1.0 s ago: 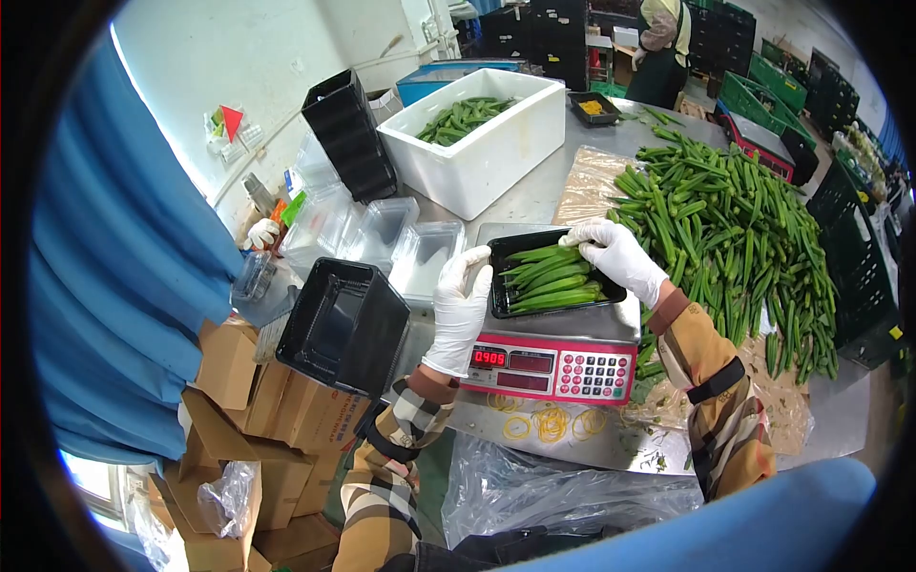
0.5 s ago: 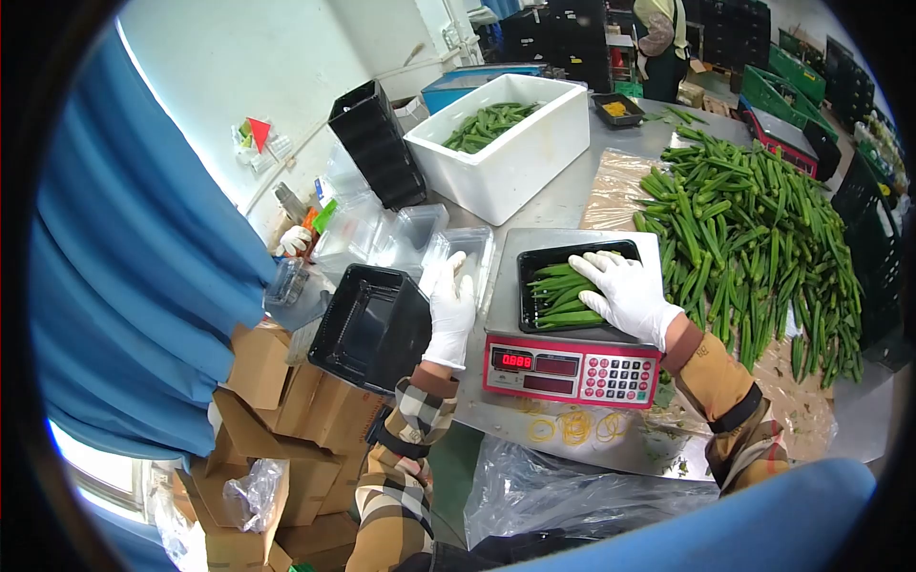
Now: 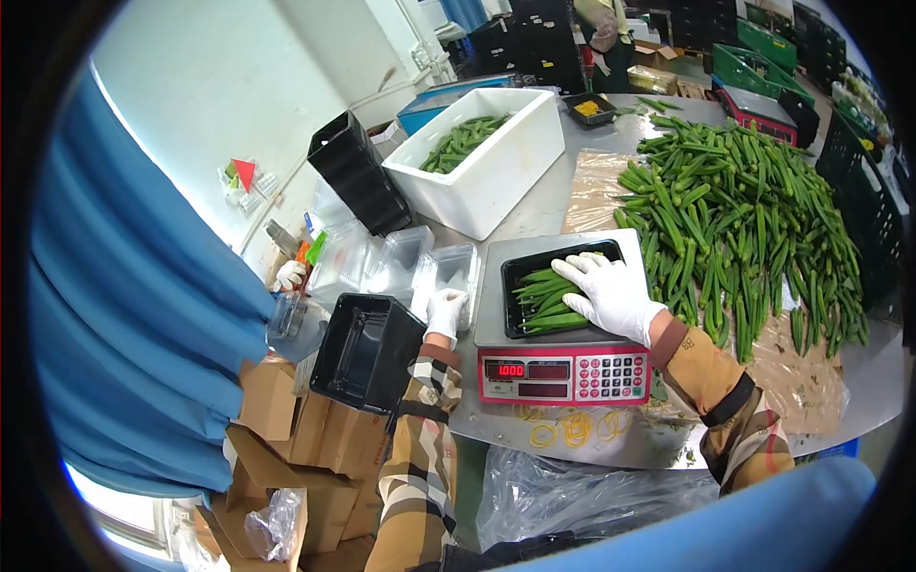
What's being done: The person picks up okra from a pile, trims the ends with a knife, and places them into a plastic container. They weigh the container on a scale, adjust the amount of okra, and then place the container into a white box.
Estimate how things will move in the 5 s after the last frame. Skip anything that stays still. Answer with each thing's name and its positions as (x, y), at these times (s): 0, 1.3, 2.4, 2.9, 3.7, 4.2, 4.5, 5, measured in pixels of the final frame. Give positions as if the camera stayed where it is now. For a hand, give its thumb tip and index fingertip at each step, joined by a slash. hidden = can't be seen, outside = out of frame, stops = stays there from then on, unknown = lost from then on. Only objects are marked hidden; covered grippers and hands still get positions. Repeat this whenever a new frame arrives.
clear plastic lid: (449, 280) (450, 280) (404, 203) (605, 221) (562, 285) (563, 284) (568, 284) (584, 287)
left hand: (467, 294)/(465, 296) (472, 295)/(471, 299) (411, 263)/(404, 249) (498, 260)/(496, 231) (501, 238)/(502, 227) (523, 252)/(530, 257) (525, 252)/(531, 256) (555, 316)/(520, 257)
right hand: (571, 298)/(562, 262) (570, 299)/(563, 264) (571, 298)/(564, 264) (629, 208)/(653, 122) (607, 243)/(613, 212) (611, 261)/(607, 228) (610, 265)/(611, 233) (609, 256)/(613, 231)

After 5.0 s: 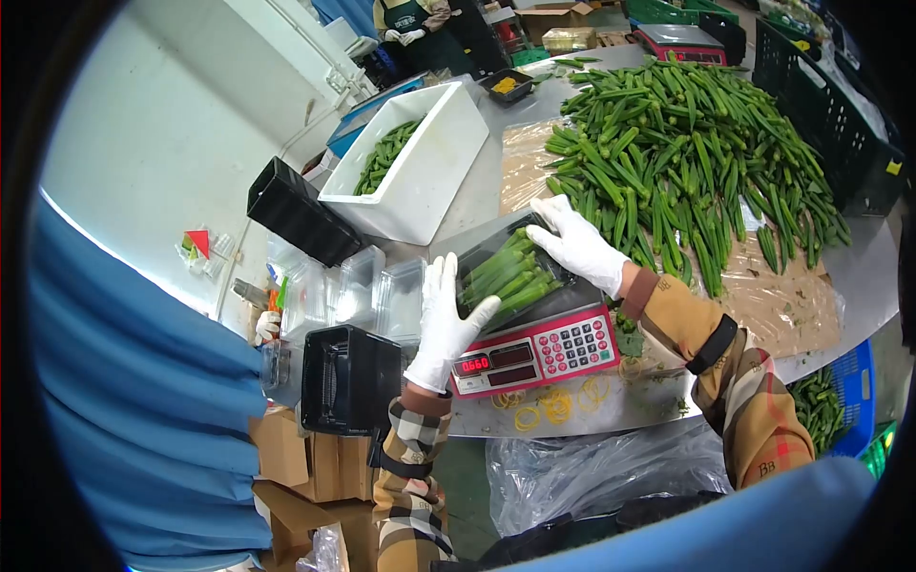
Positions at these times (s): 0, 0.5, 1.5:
left hand: (495, 304)/(448, 256) (512, 319)/(464, 259) (506, 319)/(469, 257)
right hand: (532, 231)/(534, 204) (512, 247)/(518, 213) (525, 224)/(530, 196)

